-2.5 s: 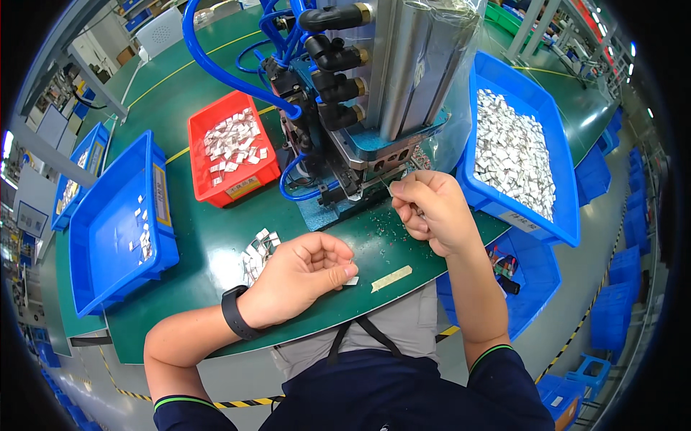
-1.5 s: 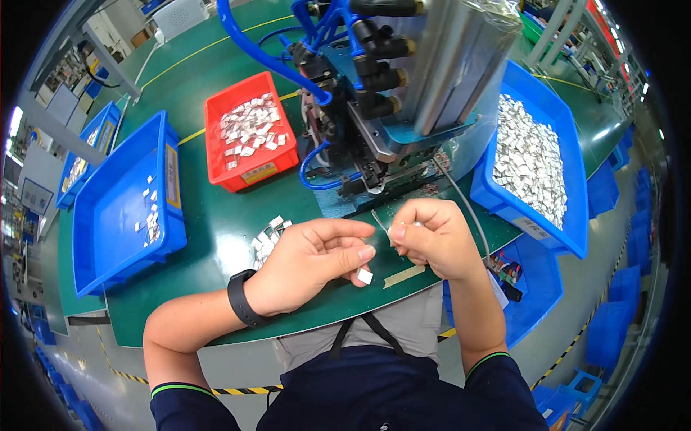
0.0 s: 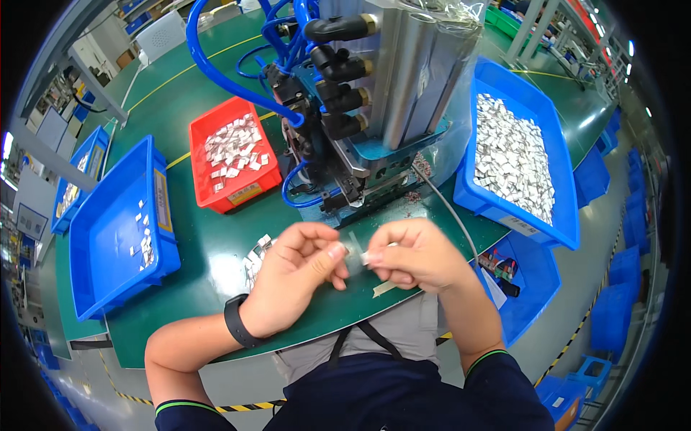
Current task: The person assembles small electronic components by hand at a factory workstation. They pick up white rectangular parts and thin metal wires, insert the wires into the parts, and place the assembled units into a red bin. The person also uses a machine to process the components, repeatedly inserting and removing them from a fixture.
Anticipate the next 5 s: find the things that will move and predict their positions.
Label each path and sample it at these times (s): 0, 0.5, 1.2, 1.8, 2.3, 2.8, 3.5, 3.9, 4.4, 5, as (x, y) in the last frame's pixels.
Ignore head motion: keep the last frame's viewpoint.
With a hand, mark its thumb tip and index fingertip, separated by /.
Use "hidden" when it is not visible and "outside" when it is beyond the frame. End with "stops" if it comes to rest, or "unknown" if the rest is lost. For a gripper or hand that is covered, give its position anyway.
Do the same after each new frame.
white ceramic component with wire leads: (364, 259) (393, 196) (398, 195) (374, 242) (350, 252) hidden hidden hidden hidden hidden
white ceramic component with wire leads: hidden hidden hidden hidden hidden hidden hidden (341, 232) (357, 242) (387, 212)
left hand: (339, 253)/(337, 240) (360, 284)/(359, 274) (359, 284)/(359, 275) (352, 265)/(359, 257) (347, 261)/(350, 253) (322, 302)/(314, 255) (336, 268)/(349, 250) (337, 234)/(340, 214) (344, 241)/(348, 235) (369, 283)/(369, 276)
right hand: (366, 254)/(367, 260) (398, 193)/(405, 204) (403, 187)/(408, 199) (379, 234)/(385, 240) (357, 252)/(367, 256) (387, 225)/(377, 228) (378, 225)/(376, 225) (374, 234)/(371, 233) (366, 238)/(362, 239) (395, 202)/(399, 213)

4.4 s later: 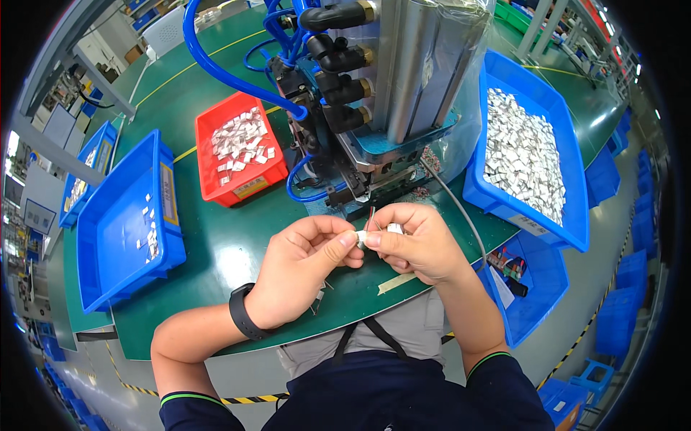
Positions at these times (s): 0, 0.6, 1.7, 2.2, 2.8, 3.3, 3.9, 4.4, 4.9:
white ceramic component with wire leads: (362, 238) (392, 208) (396, 213) (394, 219) hidden hidden hidden hidden hidden
white ceramic component with wire leads: hidden hidden hidden hidden (342, 232) (349, 230) (372, 245) (392, 198) (393, 201)
left hand: (347, 237)/(353, 231) (373, 281)/(374, 273) (332, 272)/(334, 258) (301, 256)/(315, 232) (341, 240)/(339, 215) (340, 243)/(335, 230) (354, 288)/(364, 274) (361, 299)/(375, 282) (361, 299)/(376, 281)
right hand: (371, 234)/(367, 235) (400, 198)/(405, 209) (401, 203)/(403, 205) (399, 210)/(400, 207) (383, 224)/(384, 224) (376, 244)/(378, 244) (380, 234)/(380, 240) (401, 193)/(405, 201) unknown

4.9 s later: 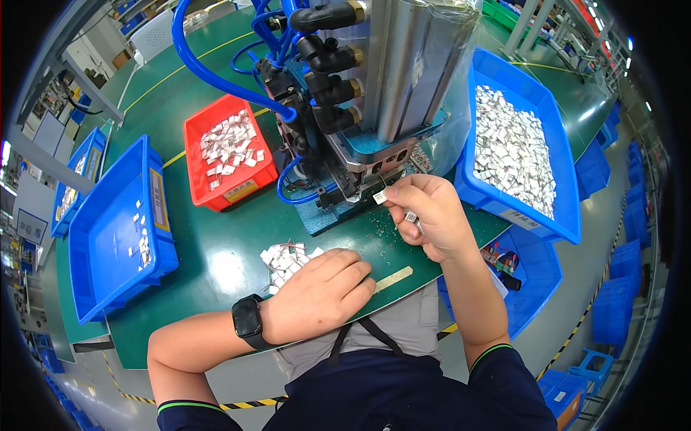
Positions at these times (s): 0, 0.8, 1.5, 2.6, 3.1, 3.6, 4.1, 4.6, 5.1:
white ceramic component with wire leads: hidden hidden hidden hidden (342, 240) (356, 248) (393, 224) (387, 197) (384, 198)
left hand: (355, 299)/(370, 281) (325, 275)/(331, 248) (285, 265)/(304, 236) (326, 297)/(298, 241) (331, 278)/(328, 241) (351, 244)/(345, 239) (337, 266)/(351, 243) (331, 275)/(345, 251) (330, 280)/(341, 257)

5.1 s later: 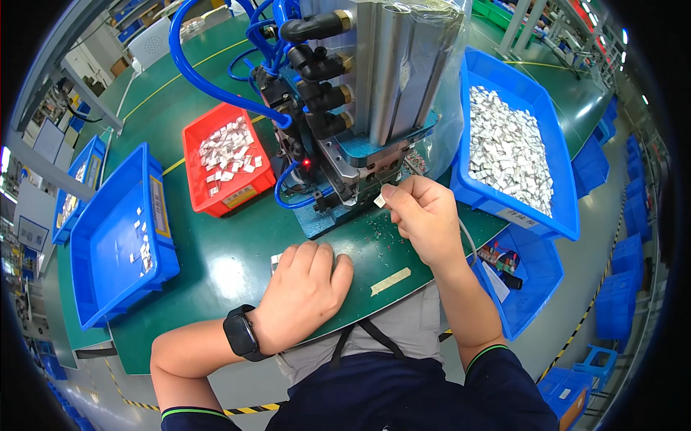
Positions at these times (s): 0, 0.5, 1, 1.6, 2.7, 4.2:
white ceramic component with wire leads: hidden hidden (352, 248) (392, 199) (386, 199) (382, 207)
left hand: (329, 283)/(339, 260) (331, 260)/(341, 249) (343, 255)/(336, 231) (359, 291)/(366, 279) (335, 289)/(342, 267) (332, 253)/(332, 241)
right hand: (387, 189)/(391, 208) (385, 196)/(384, 204) (360, 241)/(363, 247) (396, 194)/(401, 205) (389, 195)/(390, 201) (391, 205)/(389, 209)

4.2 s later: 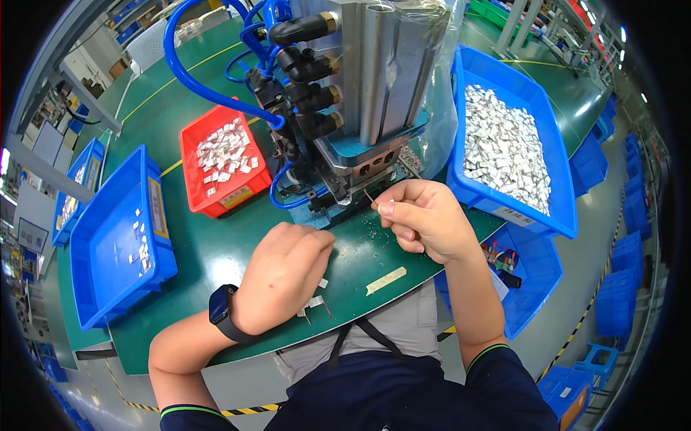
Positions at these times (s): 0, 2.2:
left hand: (327, 253)/(327, 241) (320, 270)/(328, 247)

